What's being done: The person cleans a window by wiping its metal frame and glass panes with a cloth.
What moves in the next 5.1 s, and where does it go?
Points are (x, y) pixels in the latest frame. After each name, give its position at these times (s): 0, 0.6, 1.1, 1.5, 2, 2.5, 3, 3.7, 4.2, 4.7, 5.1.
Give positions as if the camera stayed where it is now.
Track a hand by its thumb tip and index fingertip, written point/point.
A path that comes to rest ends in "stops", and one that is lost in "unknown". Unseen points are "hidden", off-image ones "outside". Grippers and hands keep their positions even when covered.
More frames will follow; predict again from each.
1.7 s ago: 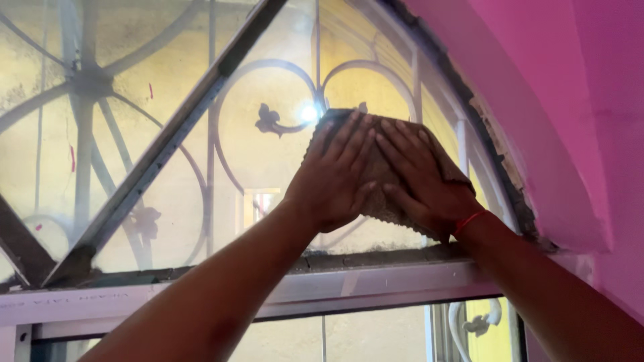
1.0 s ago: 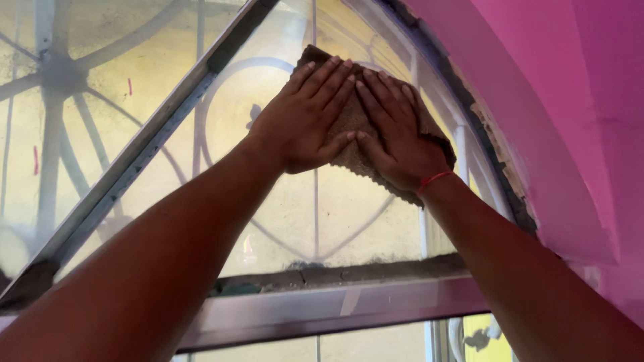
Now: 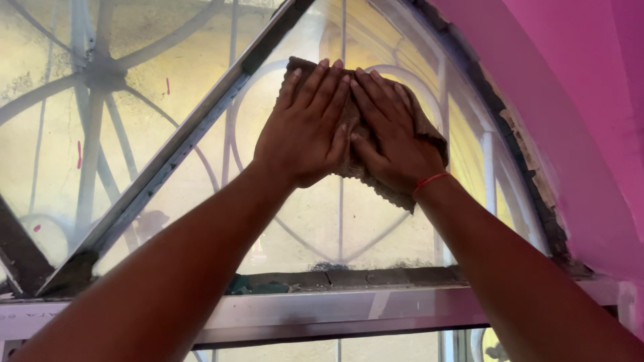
brown cleaning cloth: (354, 127) (368, 152) (379, 123) (401, 174) (421, 164) (404, 138) (356, 170) (351, 142) (333, 161) (361, 127) (377, 167)
left hand: (344, 127)/(341, 78) (361, 156)/(356, 105) (373, 125)/(366, 79) (393, 177)/(392, 131) (413, 172)/(409, 123) (398, 139)/(396, 93) (352, 176)/(348, 123) (346, 151)/(342, 99) (328, 167)/(319, 114) (353, 131)/(344, 80) (372, 177)/(365, 119)
right hand: (353, 142)/(353, 81) (371, 164)/(364, 109) (384, 134)/(377, 79) (405, 184)/(401, 131) (425, 178)/(422, 123) (409, 146)/(405, 91) (358, 187)/(357, 128) (350, 161)/(354, 107) (332, 185)/(325, 122) (356, 143)/(354, 86) (379, 190)/(376, 131)

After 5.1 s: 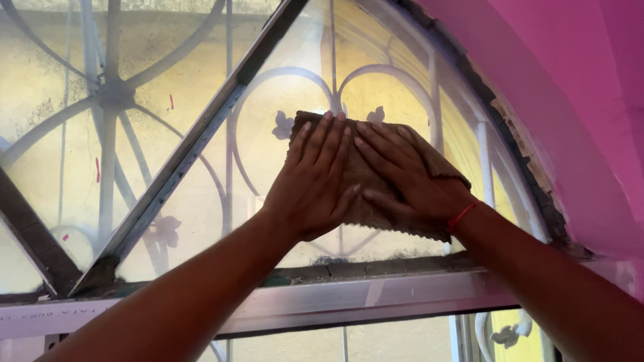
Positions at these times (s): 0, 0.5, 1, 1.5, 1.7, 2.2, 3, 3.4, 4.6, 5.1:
brown cleaning cloth: (362, 173) (382, 123) (388, 133) (398, 180) (400, 184) (391, 193) (359, 117) (362, 126) (317, 196) (359, 106)
left hand: (358, 184)/(347, 128) (376, 130)/(366, 80) (376, 139)/(368, 95) (392, 187)/(383, 136) (394, 200)/(386, 144) (384, 204)/(378, 147) (356, 126)/(351, 74) (357, 133)/(347, 82) (320, 216)/(291, 152) (360, 118)/(344, 55)
right hand: (366, 196)/(357, 138) (383, 135)/(378, 89) (383, 148)/(380, 103) (399, 196)/(394, 143) (401, 210)/(397, 148) (387, 207)/(391, 152) (362, 116)/(359, 72) (363, 125)/(360, 82) (322, 213)/(310, 152) (362, 106)/(355, 58)

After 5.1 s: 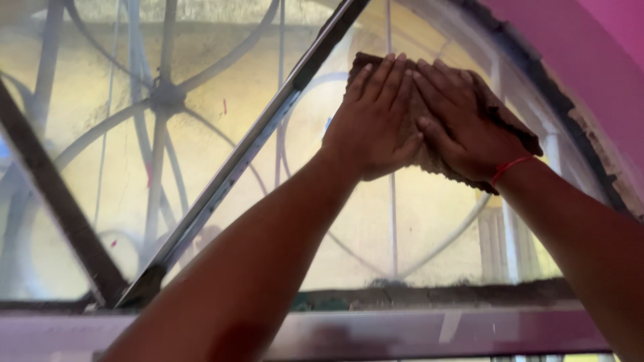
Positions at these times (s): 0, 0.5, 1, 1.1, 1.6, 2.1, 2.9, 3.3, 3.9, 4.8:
brown cleaning cloth: (417, 119) (418, 126) (457, 193) (460, 195) (436, 214) (375, 139) (397, 114) (429, 159) (416, 183) (391, 101)
left hand: (418, 130)/(405, 69) (419, 139)/(405, 80) (455, 204)/(444, 146) (457, 210)/(448, 150) (437, 233)/(421, 168) (373, 151)/(358, 95) (392, 123)/(382, 71) (423, 170)/(414, 114) (411, 202)/(401, 142) (388, 111)/(375, 57)
right hand: (422, 120)/(417, 72) (421, 130)/(420, 83) (461, 197)/(455, 148) (462, 205)/(460, 153) (441, 223)/(437, 168) (371, 148)/(369, 96) (398, 120)/(394, 73) (432, 165)/(427, 115) (418, 194)/(415, 140) (394, 106)/(388, 59)

